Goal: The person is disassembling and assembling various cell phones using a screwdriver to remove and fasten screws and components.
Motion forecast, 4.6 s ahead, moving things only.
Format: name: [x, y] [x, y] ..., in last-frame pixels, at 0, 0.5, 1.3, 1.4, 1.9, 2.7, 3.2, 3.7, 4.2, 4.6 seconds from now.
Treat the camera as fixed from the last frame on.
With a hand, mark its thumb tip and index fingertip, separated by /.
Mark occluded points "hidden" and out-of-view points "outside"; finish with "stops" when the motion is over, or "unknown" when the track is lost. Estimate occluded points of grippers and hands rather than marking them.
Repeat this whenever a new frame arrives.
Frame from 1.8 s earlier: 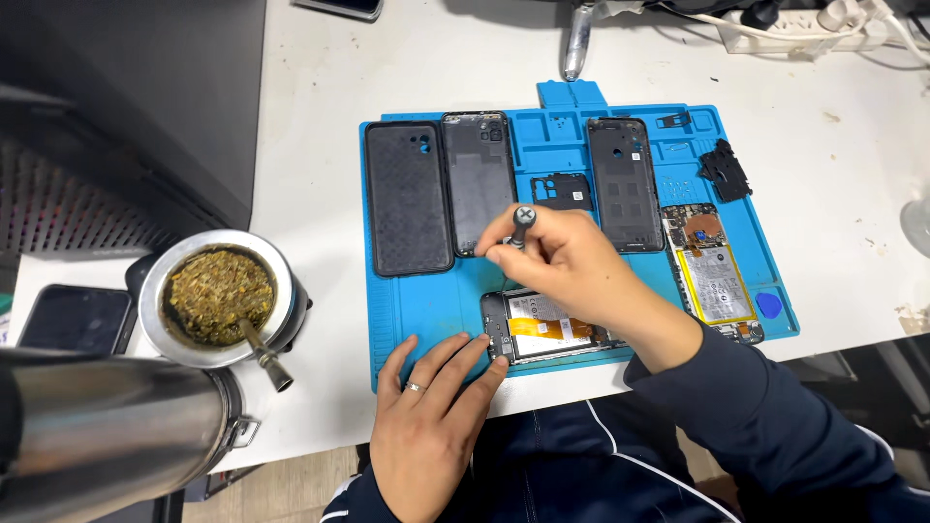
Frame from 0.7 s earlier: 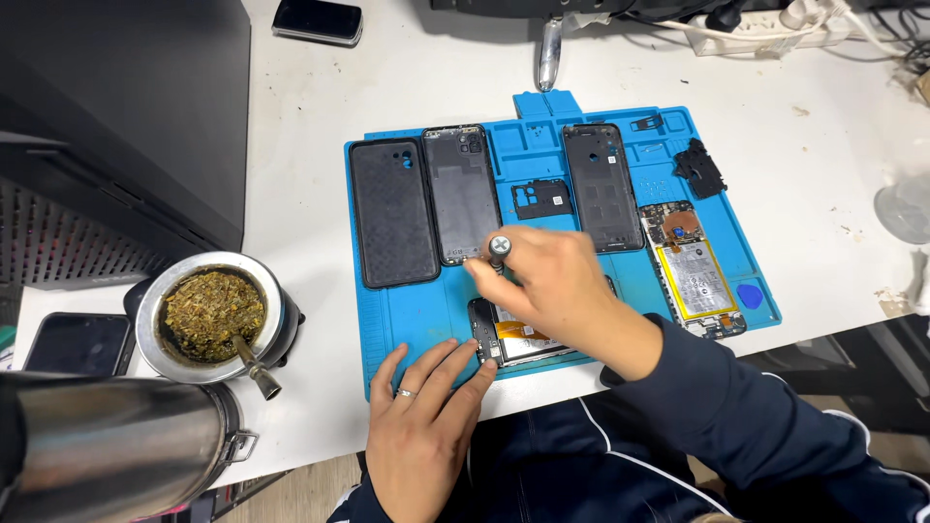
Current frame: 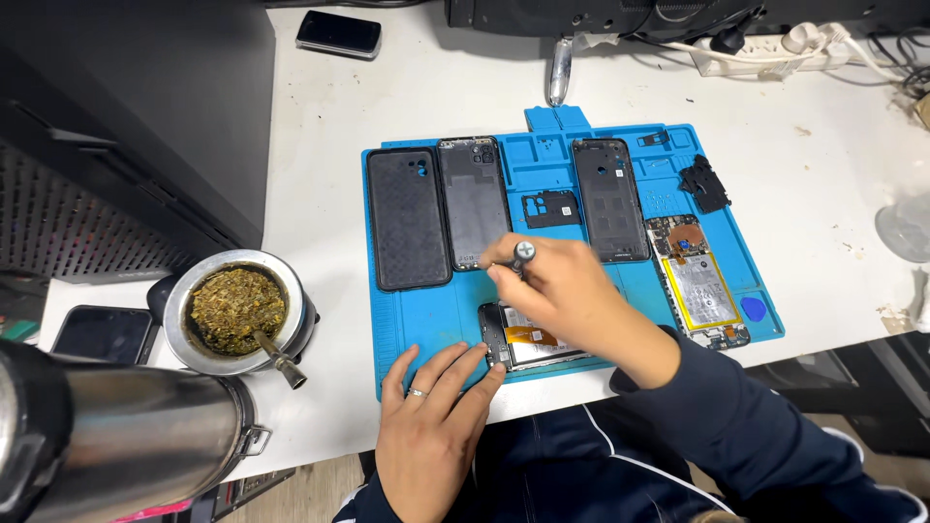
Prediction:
left hand: [486, 385]/[500, 370] [488, 385]/[499, 367] [487, 384]/[501, 369] [489, 387]/[501, 369] [490, 385]/[500, 369] [490, 382]/[502, 369] [491, 374]/[503, 362] [486, 370]/[498, 356] [492, 369]/[500, 352] [491, 363]/[499, 350]
right hand: [500, 270]/[486, 271] [492, 274]/[527, 281] [491, 268]/[527, 284] [492, 270]/[482, 270] [493, 276]/[527, 281] [489, 264]/[539, 286] [506, 284]/[506, 285] [510, 275]/[499, 289] [503, 268]/[489, 271] [506, 288]/[510, 283]

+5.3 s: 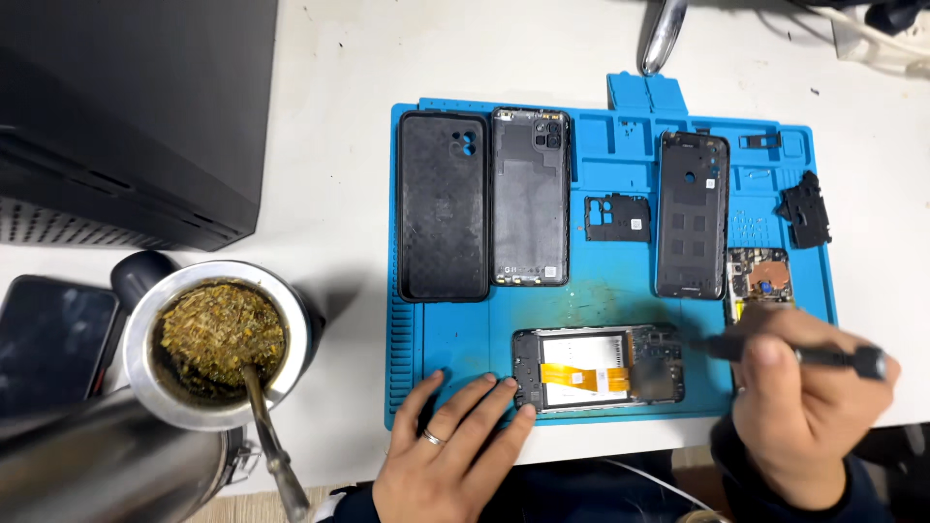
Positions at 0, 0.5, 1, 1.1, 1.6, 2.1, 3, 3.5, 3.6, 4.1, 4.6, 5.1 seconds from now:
precision screwdriver: [785, 353] [804, 448] [828, 458] [823, 455] [796, 446] [805, 443] [806, 433] [789, 423] [790, 423] [786, 421] [791, 400] [788, 401]
left hand: [510, 439]/[532, 413] [601, 341]/[601, 319] [600, 119]/[597, 137] [594, 116]/[591, 136] [581, 125]/[589, 136] [610, 124]/[624, 131] [572, 344]/[589, 358] [509, 391]/[515, 402] [503, 388]/[509, 403] [482, 378]/[484, 389] [504, 385]/[509, 394] [497, 382]/[500, 393]
right hand: [768, 338]/[772, 397] [800, 447]/[736, 411] [838, 463]/[765, 427] [840, 461]/[764, 428] [796, 444]/[742, 421] [809, 447]/[748, 419] [801, 442]/[744, 413] [777, 420]/[744, 391] [775, 423]/[745, 394] [770, 420]/[737, 379] [781, 402]/[749, 354] [787, 403]/[752, 357]

